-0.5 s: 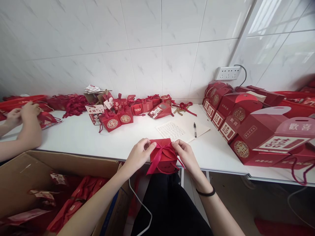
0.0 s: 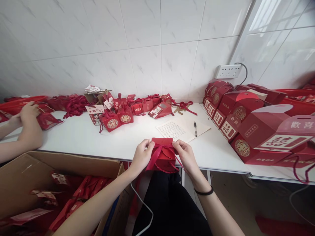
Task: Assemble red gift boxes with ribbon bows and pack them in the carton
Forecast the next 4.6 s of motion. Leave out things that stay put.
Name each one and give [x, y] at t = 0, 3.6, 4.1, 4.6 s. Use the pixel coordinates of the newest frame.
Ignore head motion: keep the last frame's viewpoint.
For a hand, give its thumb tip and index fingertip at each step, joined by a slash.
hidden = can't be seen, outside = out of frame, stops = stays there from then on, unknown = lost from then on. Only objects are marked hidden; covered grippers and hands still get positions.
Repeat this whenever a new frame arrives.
left hand: [154, 142]/[148, 150] outside unknown

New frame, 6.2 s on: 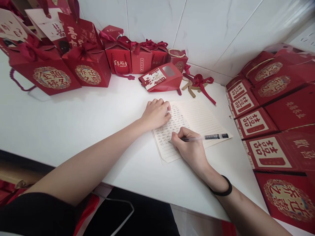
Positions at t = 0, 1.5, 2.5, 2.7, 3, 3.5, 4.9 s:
black and clear pen: [204, 138] [204, 128] [210, 122] [204, 126] stops
red hexagonal box with gold emblem and bow: [90, 69] [86, 72] [119, 132] [125, 152] [127, 161] [127, 158] [133, 181]
left hand: [168, 114]/[168, 112] [92, 69]/[56, 45] [115, 157]/[96, 106] [98, 182]/[91, 134] [124, 181]/[113, 145] [102, 157]/[115, 147] [123, 188]/[126, 185]
right hand: [173, 134]/[184, 143] [203, 117]/[194, 123] [224, 120]/[222, 109] [228, 125]/[220, 118] [131, 183]/[150, 182] [120, 226]/[126, 227] outside

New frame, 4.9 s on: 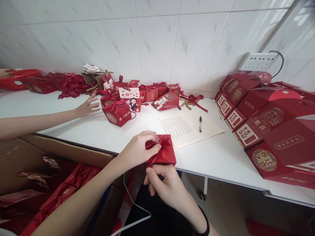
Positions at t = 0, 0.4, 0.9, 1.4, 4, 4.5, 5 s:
black and clear pen: [200, 124] [200, 124] [200, 124] [200, 124] hidden hidden [201, 133]
red hexagonal box with gold emblem and bow: [161, 152] [159, 154] [158, 154] [160, 152] outside hidden hidden
left hand: [159, 146]/[159, 147] [157, 148]/[158, 148] [155, 145]/[156, 146] [156, 144]/[157, 146] outside outside [85, 150]/[90, 144]
right hand: [145, 171]/[145, 190] [170, 149]/[176, 151] [176, 151]/[171, 158] [186, 154]/[183, 162] unknown

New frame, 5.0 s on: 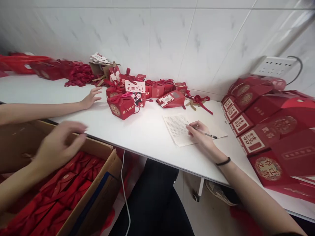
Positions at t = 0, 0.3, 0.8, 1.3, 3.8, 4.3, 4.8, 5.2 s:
black and clear pen: [204, 134] [201, 130] [202, 126] [201, 127] [209, 129] [210, 131] [205, 130] [205, 129]
left hand: [88, 138]/[92, 132] [169, 117]/[171, 117] [171, 121]/[172, 119] [171, 121]/[171, 120] unknown
right hand: [186, 126]/[190, 127] [185, 127]/[190, 133] [187, 130]/[193, 135] [188, 130]/[194, 134] [197, 123]/[200, 125] [190, 129]/[195, 135] [187, 131]/[193, 137] [189, 131]/[195, 136]

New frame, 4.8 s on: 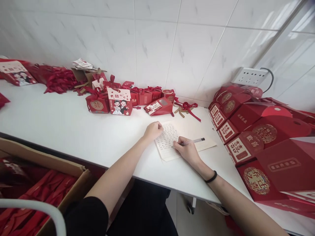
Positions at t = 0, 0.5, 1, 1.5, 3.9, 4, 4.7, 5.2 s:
black and clear pen: [191, 142] [192, 141] [207, 139] [201, 137] hidden hidden [198, 140] [193, 140]
red hexagonal box with gold emblem and bow: [98, 104] [98, 104] [98, 104] [93, 104] [48, 215] [53, 202] hidden hidden
left hand: [161, 129]/[162, 129] [161, 130]/[163, 131] [154, 121]/[155, 119] [110, 93]/[104, 83] outside/[23, 226] outside/[8, 219] unknown
right hand: [174, 142]/[181, 148] [176, 143]/[183, 148] [189, 131]/[193, 140] [187, 131]/[190, 139] unknown

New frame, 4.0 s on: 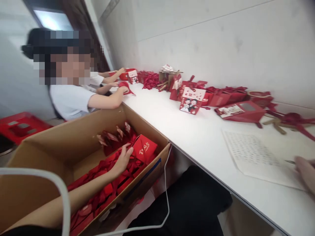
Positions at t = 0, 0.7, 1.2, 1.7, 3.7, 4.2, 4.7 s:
black and clear pen: hidden outside [309, 165] [314, 168] outside outside outside
small red box with gold lettering: [208, 95] [208, 95] [208, 95] [208, 95] [205, 92] [226, 69] [221, 61]

